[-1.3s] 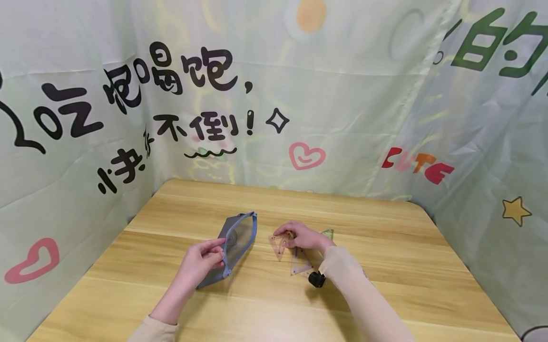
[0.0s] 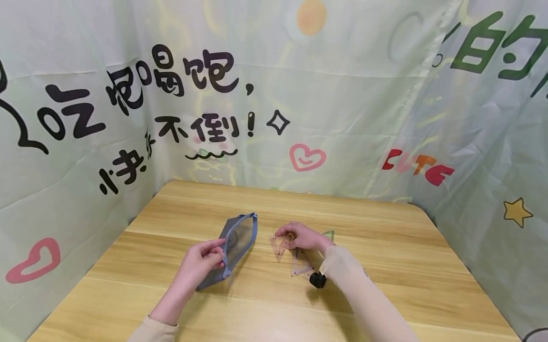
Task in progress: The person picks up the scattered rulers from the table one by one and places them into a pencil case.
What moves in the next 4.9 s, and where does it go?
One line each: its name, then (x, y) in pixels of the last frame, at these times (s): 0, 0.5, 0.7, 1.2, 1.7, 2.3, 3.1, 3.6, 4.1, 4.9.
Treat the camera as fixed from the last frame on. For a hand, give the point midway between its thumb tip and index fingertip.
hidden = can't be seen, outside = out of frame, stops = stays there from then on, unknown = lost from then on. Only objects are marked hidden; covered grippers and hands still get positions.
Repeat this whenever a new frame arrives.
small pink triangle ruler: (278, 246) (278, 245) (277, 245) (276, 243) (275, 240) (275, 239) (280, 237) (280, 235) (277, 233) (268, 232)
right hand: (285, 242) (285, 242) (285, 242) (286, 240) (285, 238) (289, 238) (293, 236) (292, 233) (289, 231) (276, 228)

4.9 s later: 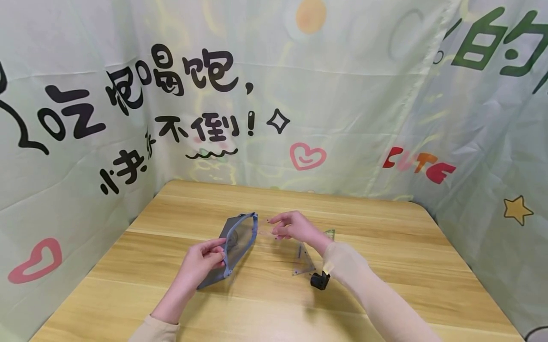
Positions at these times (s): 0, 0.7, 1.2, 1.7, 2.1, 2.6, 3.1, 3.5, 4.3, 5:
small pink triangle ruler: (269, 231) (260, 230) (254, 230) (251, 230) (252, 231) (251, 231) (245, 231) (242, 232) stops
right hand: (277, 227) (268, 226) (265, 227) (264, 228) (263, 228) (261, 229) (256, 228) (254, 229) (263, 225) (277, 224)

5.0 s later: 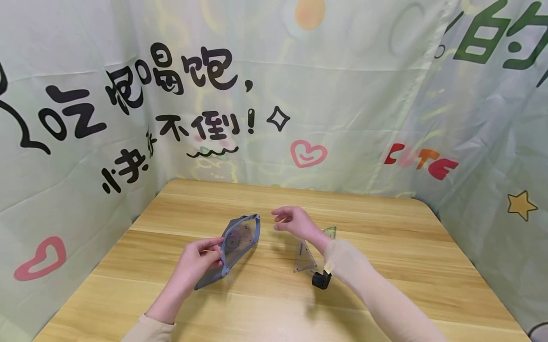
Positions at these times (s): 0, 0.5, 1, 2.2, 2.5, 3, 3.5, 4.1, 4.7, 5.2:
right hand: (277, 221) (285, 222) (296, 220) (312, 228) (314, 231) (318, 241) (321, 254) (325, 263) (329, 269) (330, 269)

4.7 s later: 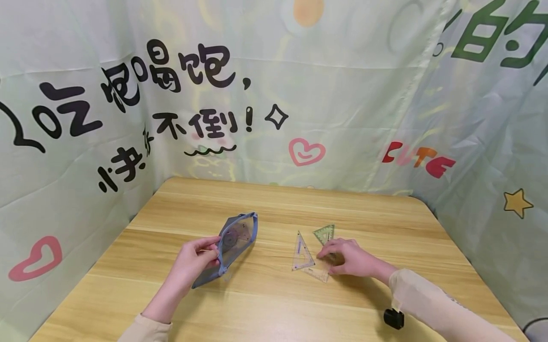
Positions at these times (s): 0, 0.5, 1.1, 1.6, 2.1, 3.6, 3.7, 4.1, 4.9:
clear colorless triangle ruler: (320, 270) (320, 270) (320, 270) (320, 270) (321, 270) (323, 270) (323, 270) (322, 270) (312, 259)
right hand: (328, 267) (329, 267) (328, 268) (328, 268) (330, 268) (332, 265) (331, 265) (330, 266) (318, 254)

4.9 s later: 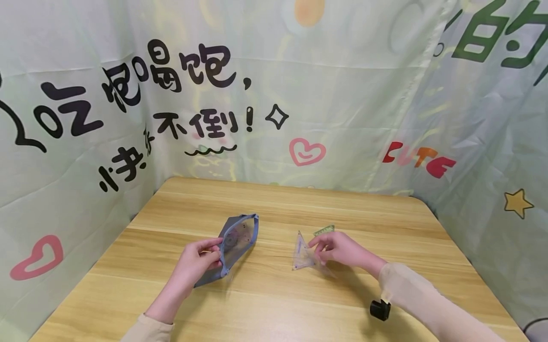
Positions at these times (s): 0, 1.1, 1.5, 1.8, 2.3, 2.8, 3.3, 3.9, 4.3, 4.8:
clear colorless triangle ruler: (313, 258) (286, 243) (279, 240) (273, 239) (266, 239) (260, 238) (253, 238) (244, 239) (241, 239) (238, 239)
right hand: (318, 254) (294, 241) (288, 237) (283, 235) (277, 234) (270, 232) (262, 232) (254, 232) (250, 233) (248, 233)

